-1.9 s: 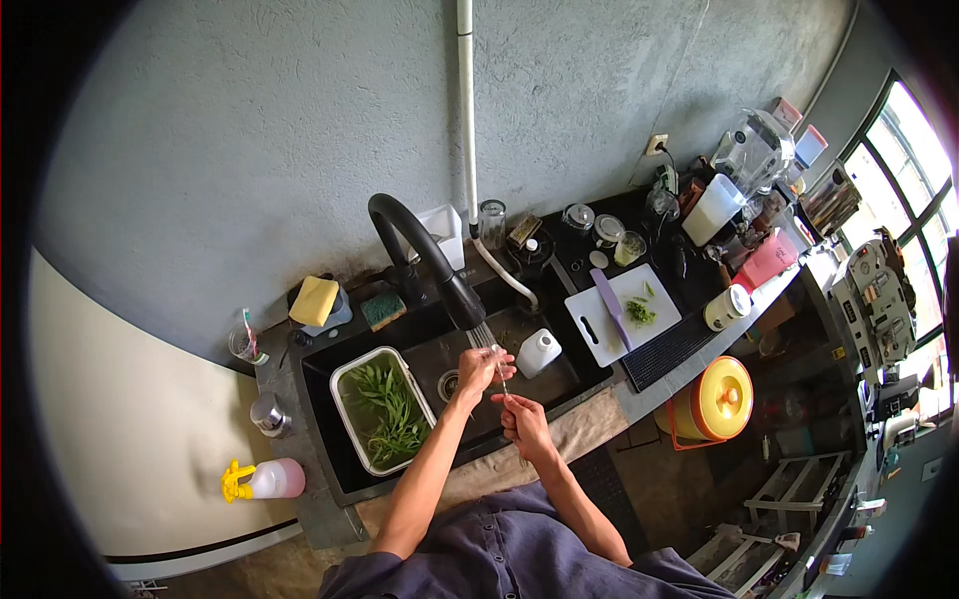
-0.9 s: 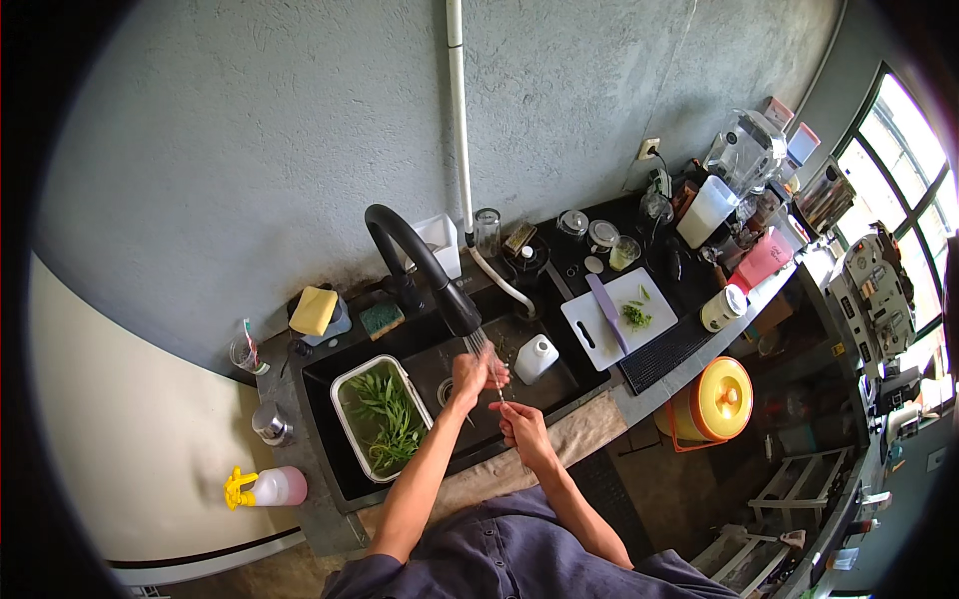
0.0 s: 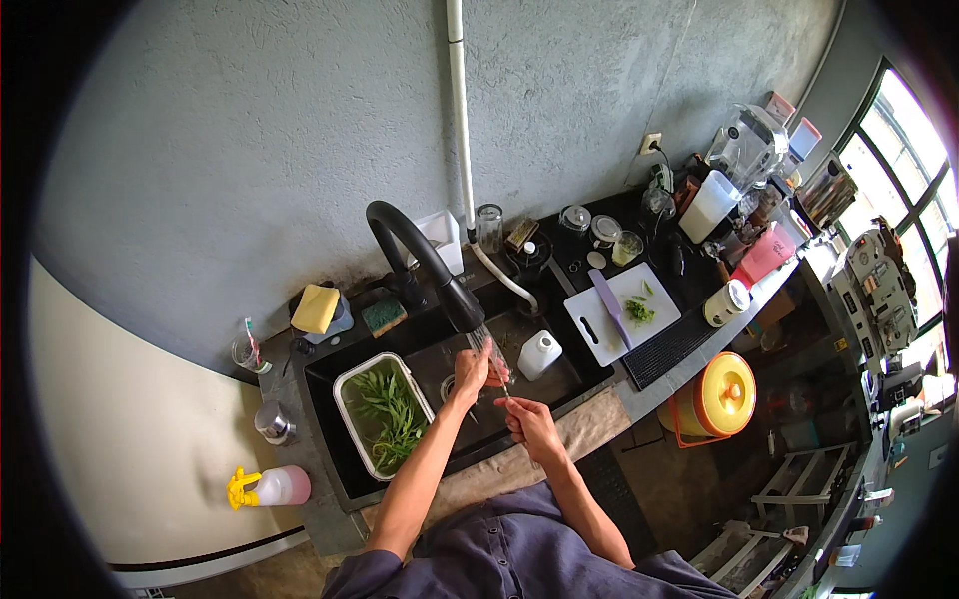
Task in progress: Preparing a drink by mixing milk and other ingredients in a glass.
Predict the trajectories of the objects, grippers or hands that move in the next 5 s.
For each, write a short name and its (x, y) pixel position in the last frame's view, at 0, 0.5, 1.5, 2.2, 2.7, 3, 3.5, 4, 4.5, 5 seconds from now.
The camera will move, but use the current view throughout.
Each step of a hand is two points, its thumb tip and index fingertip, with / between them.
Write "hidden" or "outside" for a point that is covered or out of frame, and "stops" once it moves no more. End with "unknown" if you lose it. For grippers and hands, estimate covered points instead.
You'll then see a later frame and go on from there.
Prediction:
long metal bar spoon: (508, 395) (523, 403) (600, 410) (833, 461) (829, 377) (829, 288) (791, 251) stops
left hand: (501, 350)/(503, 361) (428, 308)/(432, 315) (489, 390)/(480, 354) (780, 428)/(777, 425) (772, 367)/(765, 344) (782, 298)/(769, 276) (777, 272)/(767, 261) (780, 276)/(772, 257) stops
right hand: (511, 397)/(497, 402) (526, 407)/(514, 413) (612, 419)/(601, 413) (828, 458)/(822, 458) (829, 368)/(824, 370) (829, 286)/(825, 285) (791, 251)/(789, 253) stops

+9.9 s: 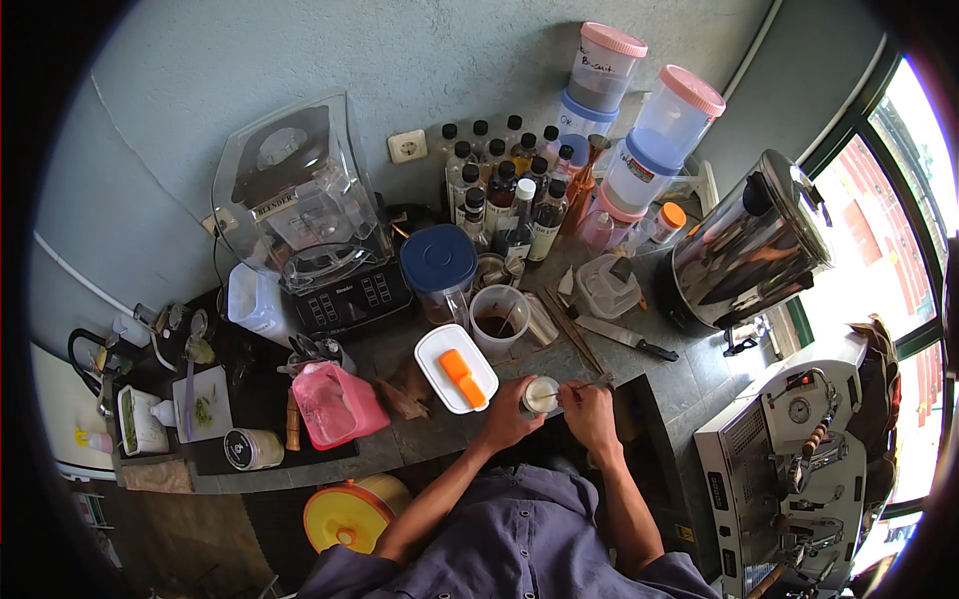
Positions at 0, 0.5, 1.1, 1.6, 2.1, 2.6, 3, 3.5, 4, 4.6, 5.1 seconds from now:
long metal bar spoon: (575, 388) (580, 387) (579, 393) (580, 393) (579, 394) (579, 386) (585, 385) (588, 411) (579, 499) (494, 589) outside
small clear plastic cup: (539, 395) (541, 396) (542, 397) (542, 397) (541, 397) (540, 396) (544, 397) (546, 425) (538, 505) (465, 579) outside
left hand: (544, 415)/(536, 375) (544, 414)/(536, 376) (546, 413)/(535, 378) (546, 414)/(534, 378) (546, 414)/(534, 378) (546, 413)/(534, 378) (549, 415)/(537, 377) (552, 444)/(539, 405) (548, 518)/(524, 489) (479, 586)/(442, 570) outside
right hand: (568, 386)/(568, 389) (569, 386)/(570, 391) (570, 390)/(570, 391) (569, 393)/(569, 394) (568, 392)/(566, 393) (567, 388)/(568, 390) (572, 389)/(573, 392) (576, 416)/(577, 418) (569, 503)/(575, 504) (478, 594)/(481, 591) outside

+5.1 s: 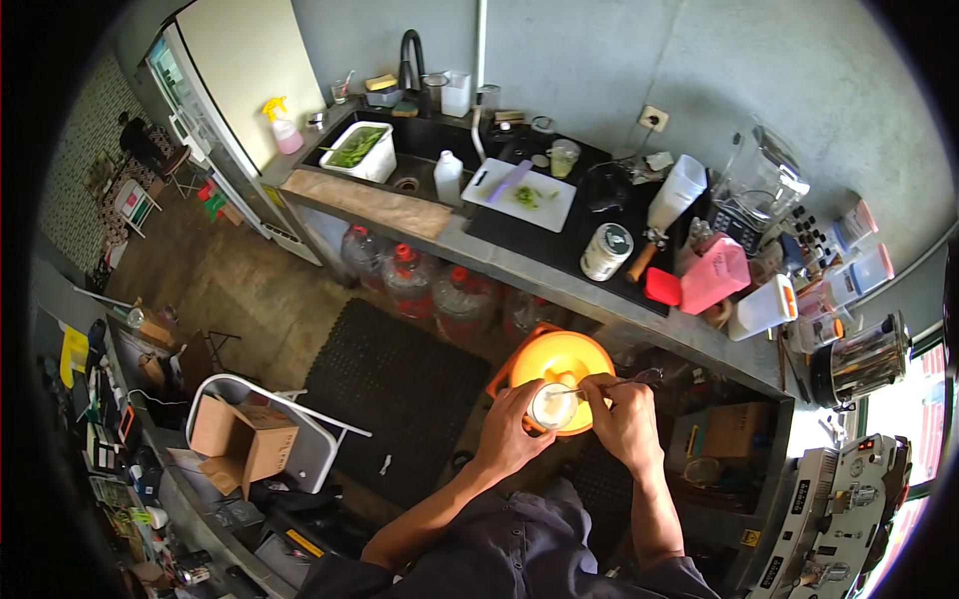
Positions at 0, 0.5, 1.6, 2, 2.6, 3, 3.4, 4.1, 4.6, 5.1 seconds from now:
long metal bar spoon: (604, 385) (513, 379) outside outside outside outside outside outside stops
small clear plastic cup: (551, 406) (464, 387) (607, 575) outside outside outside outside outside stops
left hand: (555, 428)/(545, 382) (479, 415)/(459, 361) (580, 578)/(617, 548) outside outside outside outside outside outside outside
right hand: (592, 389)/(593, 389) (497, 379)/(500, 376) (628, 598)/(627, 595) outside outside outside outside outside stops

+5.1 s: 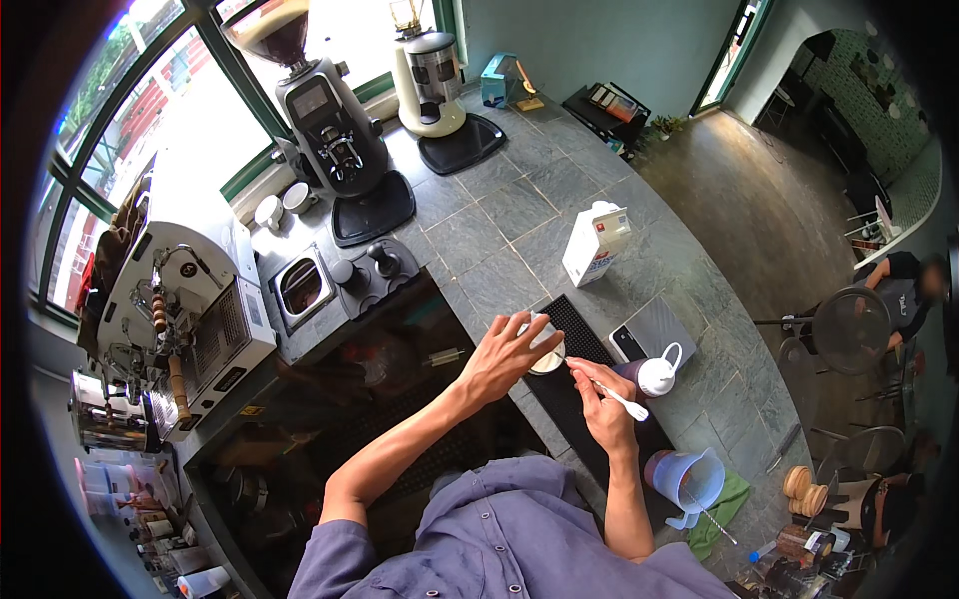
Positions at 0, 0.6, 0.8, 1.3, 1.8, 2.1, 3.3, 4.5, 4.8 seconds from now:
long metal bar spoon: (599, 386) (607, 382) (595, 361) (581, 350) (600, 333) (621, 308) (631, 312) (513, 352) (389, 411)
small clear plastic cup: (536, 338) (532, 340) (518, 338) (450, 375) (355, 438) (262, 504) (200, 542) stops
drinking glass: (545, 356) (545, 356) (545, 356) (545, 356) (545, 356) (545, 356) (545, 356) (476, 365) (374, 440)
left hand: (518, 359)/(561, 332) (517, 360)/(547, 322) (512, 361)/(519, 313) (471, 396)/(442, 354) (392, 449)/(352, 419) (296, 505)/(265, 495) (232, 530)/(232, 545) (502, 383)/(464, 339) (413, 442)/(358, 415)
right hand: (577, 374)/(574, 364) (591, 370)/(587, 366) (591, 354)/(588, 355) (562, 351)/(565, 353) (589, 329)/(589, 332) (611, 298)/(614, 296) (623, 296)/(626, 296) (493, 355)/(493, 356) (373, 426)/(375, 423)

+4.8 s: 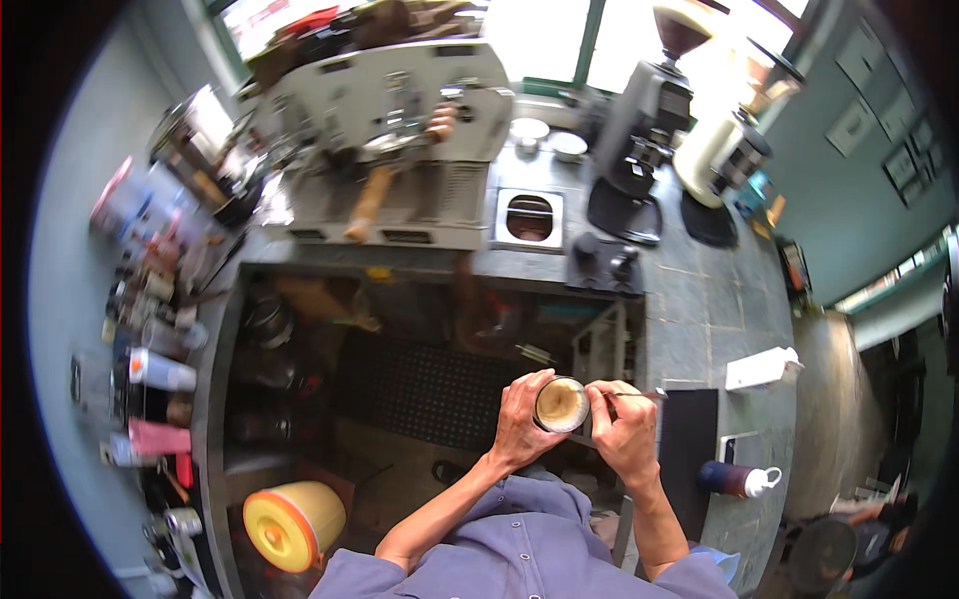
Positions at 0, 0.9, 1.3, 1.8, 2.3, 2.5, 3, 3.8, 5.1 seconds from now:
long metal bar spoon: (614, 394) (250, 444) (217, 459) (214, 487) (238, 566) outside outside hidden hidden
drinking glass: (560, 404) (260, 485) (240, 495) (246, 520) (267, 585) outside outside outside hidden
left hand: (569, 423)/(552, 373) (297, 474)/(250, 475) (270, 476)/(234, 496) (269, 496)/(243, 525) (281, 558)/(265, 584) (296, 597)/outside outside outside unknown
right hand: (589, 396)/(588, 394) (251, 463)/(252, 464) (224, 476)/(229, 473) (226, 504)/(227, 496) (246, 574)/(246, 569) outside outside unknown

